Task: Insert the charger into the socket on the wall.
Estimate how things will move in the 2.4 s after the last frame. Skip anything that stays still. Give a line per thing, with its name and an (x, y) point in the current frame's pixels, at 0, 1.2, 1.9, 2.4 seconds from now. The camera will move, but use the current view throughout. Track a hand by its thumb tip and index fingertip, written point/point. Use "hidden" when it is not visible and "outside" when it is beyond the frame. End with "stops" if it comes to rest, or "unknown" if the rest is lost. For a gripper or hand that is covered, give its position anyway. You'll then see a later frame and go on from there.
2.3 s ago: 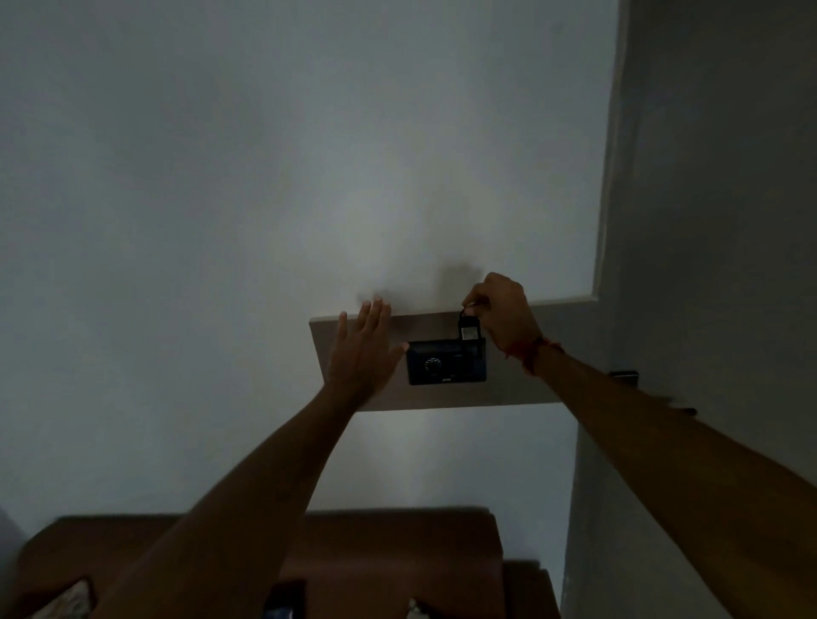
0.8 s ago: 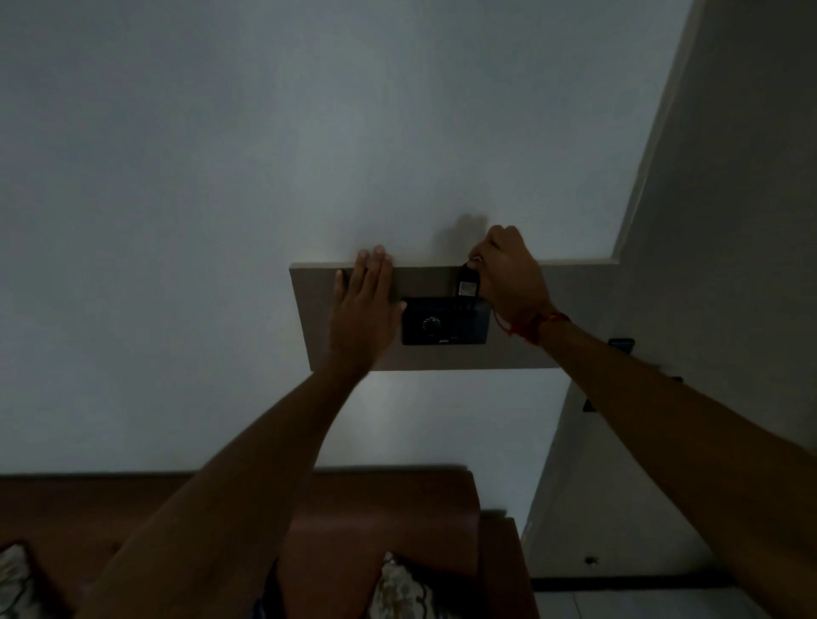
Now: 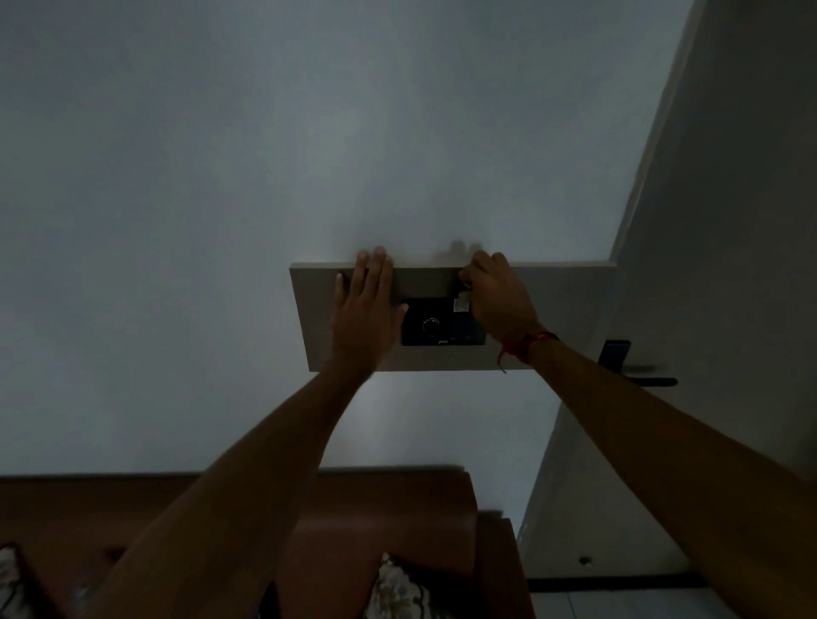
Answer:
right hand: (478, 293)/(469, 284) (464, 299)/(453, 303) (476, 291)/(466, 272) (469, 295)/(464, 291)

